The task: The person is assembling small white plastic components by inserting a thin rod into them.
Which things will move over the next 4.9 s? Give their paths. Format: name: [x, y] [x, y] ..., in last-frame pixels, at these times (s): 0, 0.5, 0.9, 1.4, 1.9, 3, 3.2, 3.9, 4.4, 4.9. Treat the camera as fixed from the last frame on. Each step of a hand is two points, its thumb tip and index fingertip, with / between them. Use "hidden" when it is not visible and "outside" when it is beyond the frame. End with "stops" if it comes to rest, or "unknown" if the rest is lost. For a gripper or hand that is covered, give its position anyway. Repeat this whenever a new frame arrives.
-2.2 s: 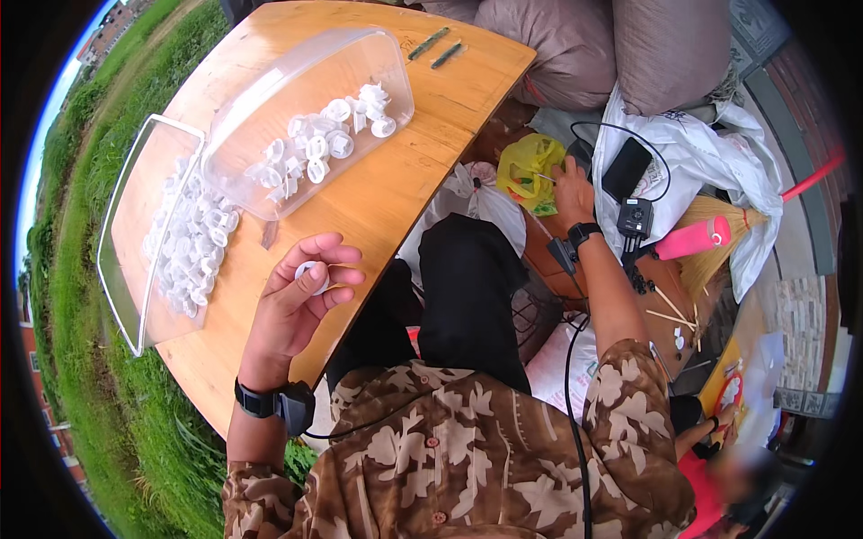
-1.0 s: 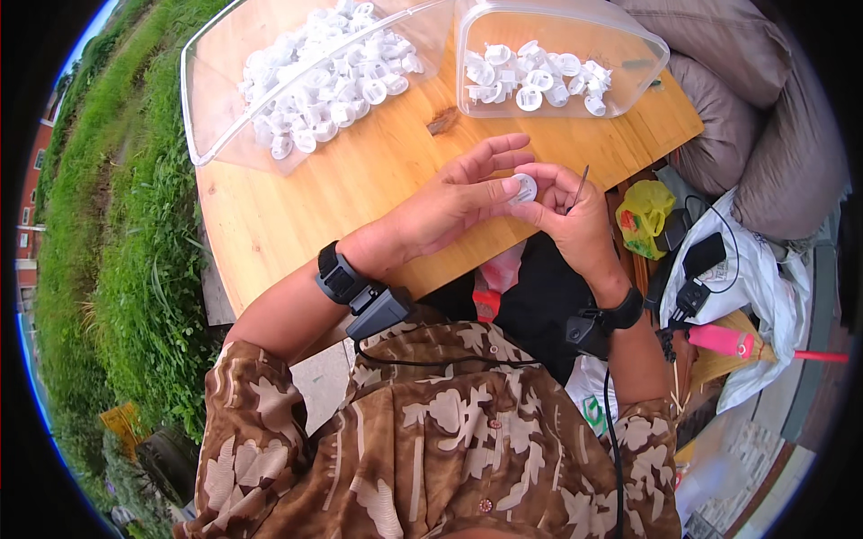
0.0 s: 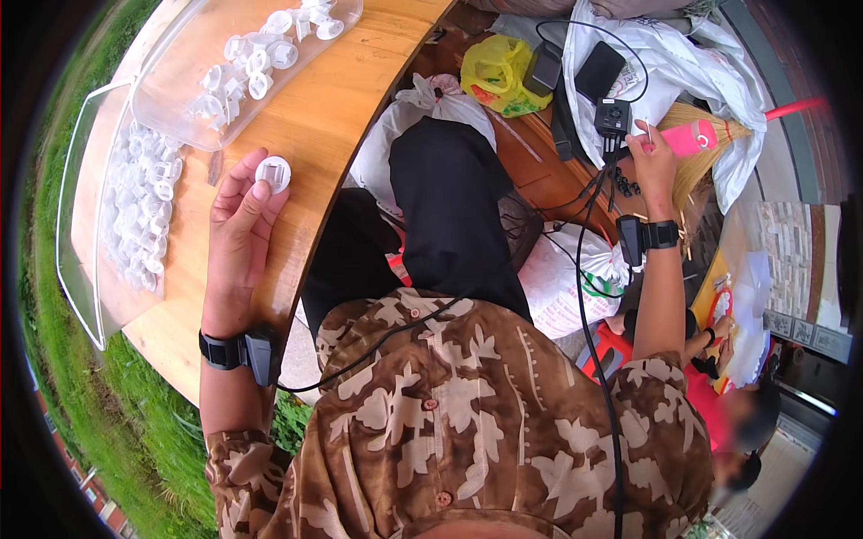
thin metal screwdriver: [649, 139] [638, 132] hidden hidden hidden [323, 104] [331, 116] [324, 95] [323, 100] [319, 100]
black electronic box with cables: [612, 117] [611, 119] [610, 118] [589, 115] [590, 117] [550, 116] stops
right hand: [628, 137]/[635, 123] [620, 123]/[630, 133] [615, 119]/[619, 131] [602, 118]/[604, 120] [600, 122]/[607, 128] [287, 151]/[276, 137] [292, 169]/[280, 147] [286, 149]/[281, 145] stops

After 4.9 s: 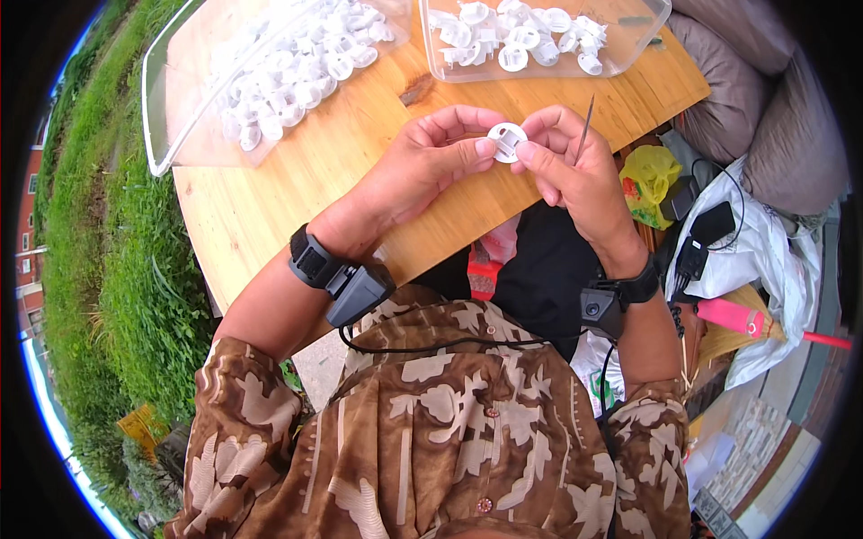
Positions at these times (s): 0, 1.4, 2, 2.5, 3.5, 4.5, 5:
small round white plastic component: [507, 141] [497, 125] [499, 130] stops
thin metal screwdriver: [584, 132] [541, 148] [524, 146] [520, 144] stops
left hand: [488, 145]/[502, 124] [487, 135]/[500, 106] [492, 142]/[503, 115] [493, 146]/[506, 120] stops
right hand: [525, 148]/[524, 138] [544, 163]/[537, 155] [544, 162]/[534, 145] [551, 165]/[536, 140] [550, 172]/[537, 148] [558, 173]/[534, 140] [550, 168]/[548, 163]

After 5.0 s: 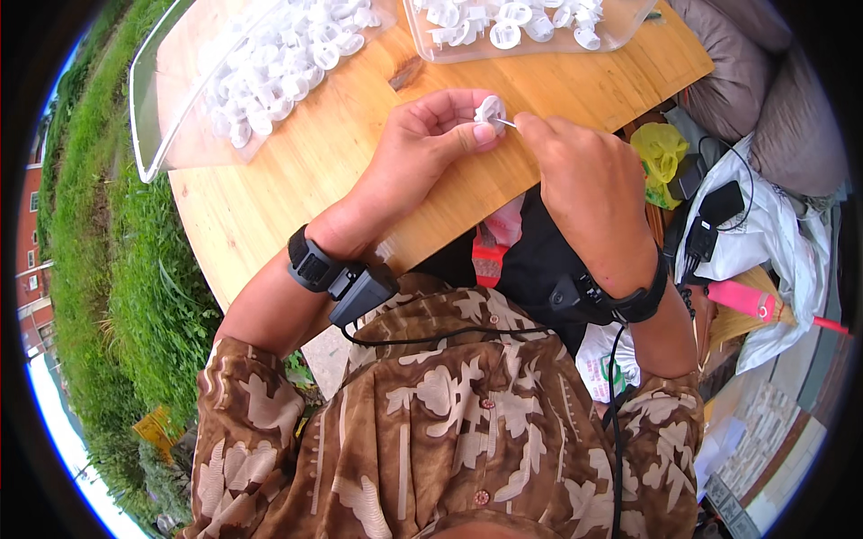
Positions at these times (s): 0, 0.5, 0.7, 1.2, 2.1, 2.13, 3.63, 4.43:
small round white plastic component: [489, 115] [491, 112] [491, 111] [491, 115] [488, 131] [487, 134] [483, 109] [482, 100]
thin metal screwdriver: [508, 124] [512, 120] [513, 122] [512, 116] [538, 107] [548, 96] [532, 91] [527, 104]
left hand: [487, 129]/[495, 102] [486, 126]/[496, 98] [487, 125]/[496, 99] [483, 129]/[496, 97] [485, 144]/[496, 117] [484, 149]/[495, 118] [478, 122]/[486, 97] [476, 118]/[475, 86]
right hand: [549, 146]/[546, 141] [560, 146]/[536, 117] [562, 149]/[535, 120] [565, 142]/[537, 110] [557, 128]/[548, 99] [557, 114]/[550, 81] [505, 108]/[502, 92] [537, 117]/[530, 110]

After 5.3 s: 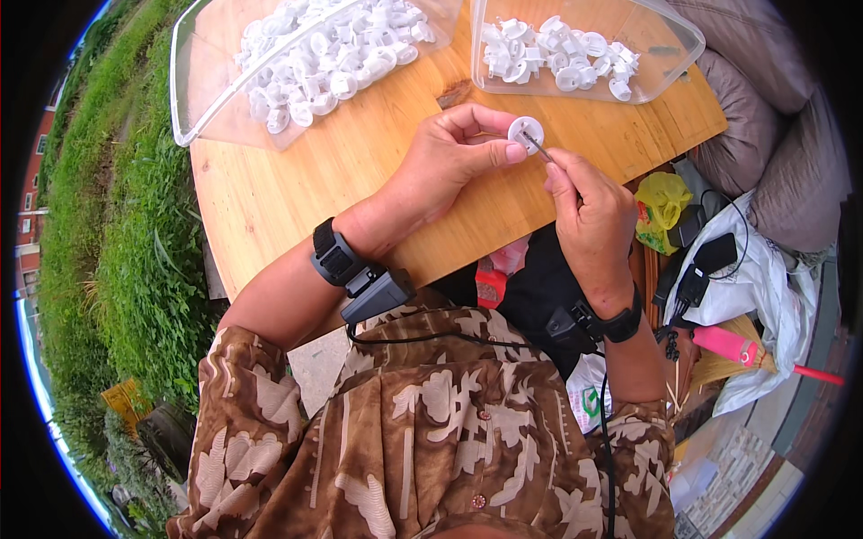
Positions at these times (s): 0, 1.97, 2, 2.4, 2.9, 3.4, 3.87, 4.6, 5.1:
thin metal screwdriver: [546, 155] [573, 144] [572, 146] [564, 161] [550, 174] [559, 168] [555, 170] [555, 173] [553, 177]
right hand: [554, 171]/[554, 158] [591, 164]/[582, 146] [592, 167]/[582, 149] [593, 183]/[579, 164] [588, 200]/[571, 176] [601, 195]/[581, 165] [597, 200]/[576, 168] [597, 203]/[576, 171] [591, 207]/[574, 178]

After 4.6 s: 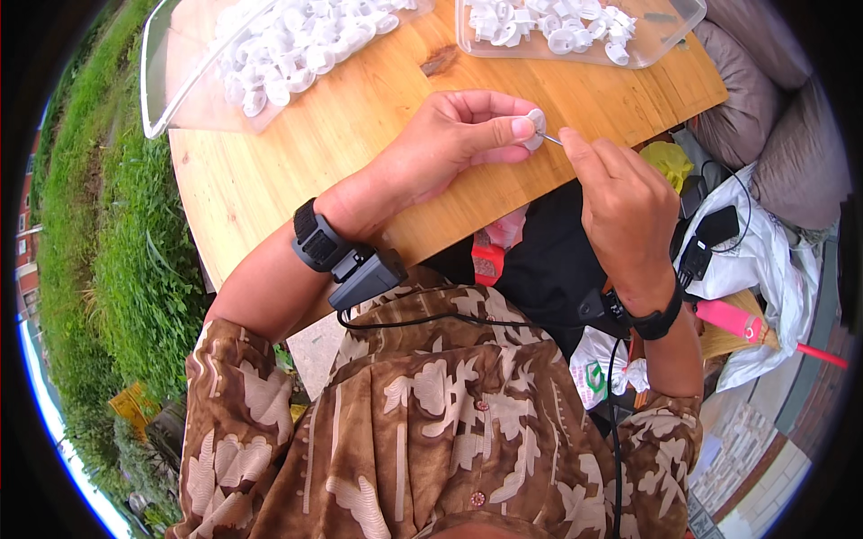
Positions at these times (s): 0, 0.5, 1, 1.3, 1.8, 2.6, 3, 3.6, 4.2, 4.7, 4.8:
small round white plastic component: [534, 128] [531, 131] [532, 121] [532, 118] [532, 113] [530, 114] [532, 131] [533, 140] [551, 146] stops
thin metal screwdriver: [550, 139] [548, 144] [561, 126] [555, 118] [552, 118] [545, 121] [542, 135] [580, 147] [568, 151] stops
right hand: [597, 171]/[572, 136] [591, 175]/[571, 144] [601, 168]/[585, 130] [590, 160]/[577, 121] [585, 157]/[575, 119] [575, 162]/[567, 124] [581, 173]/[575, 143] [581, 178]/[579, 122] [541, 164]/[549, 123] stops

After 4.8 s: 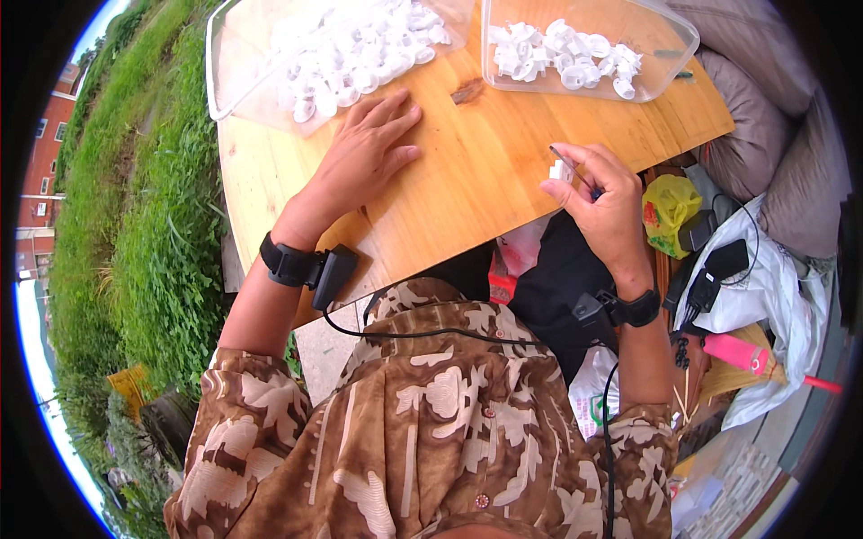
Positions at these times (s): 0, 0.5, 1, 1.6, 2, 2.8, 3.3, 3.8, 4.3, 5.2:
small round white plastic component: [561, 171] [567, 167] [568, 161] [563, 158] [546, 163] [537, 138] [535, 141] [537, 146] [537, 157] [539, 150]
thin metal screwdriver: [576, 171] [584, 169] [588, 166] [583, 162] [563, 165] [568, 161] [560, 159] [554, 154] [550, 159] [553, 164]
left hand: [414, 150]/[417, 110] [388, 104]/[395, 97] [384, 74]/[435, 89] [475, 118]/[493, 98] [539, 167]/[556, 140] [523, 143]/[539, 121] [530, 151]/[536, 126] [532, 158]/[540, 134] [533, 167]/[543, 147] [531, 158]/[543, 137]
right hand: [551, 187]/[560, 150] [557, 184]/[567, 149] [558, 178]/[579, 133] [555, 172]/[582, 131] [544, 179]/[560, 144] [582, 181]/[578, 162] [588, 186]/[573, 155] [594, 186]/[573, 152] [586, 193]/[575, 162] [591, 201]/[571, 164]

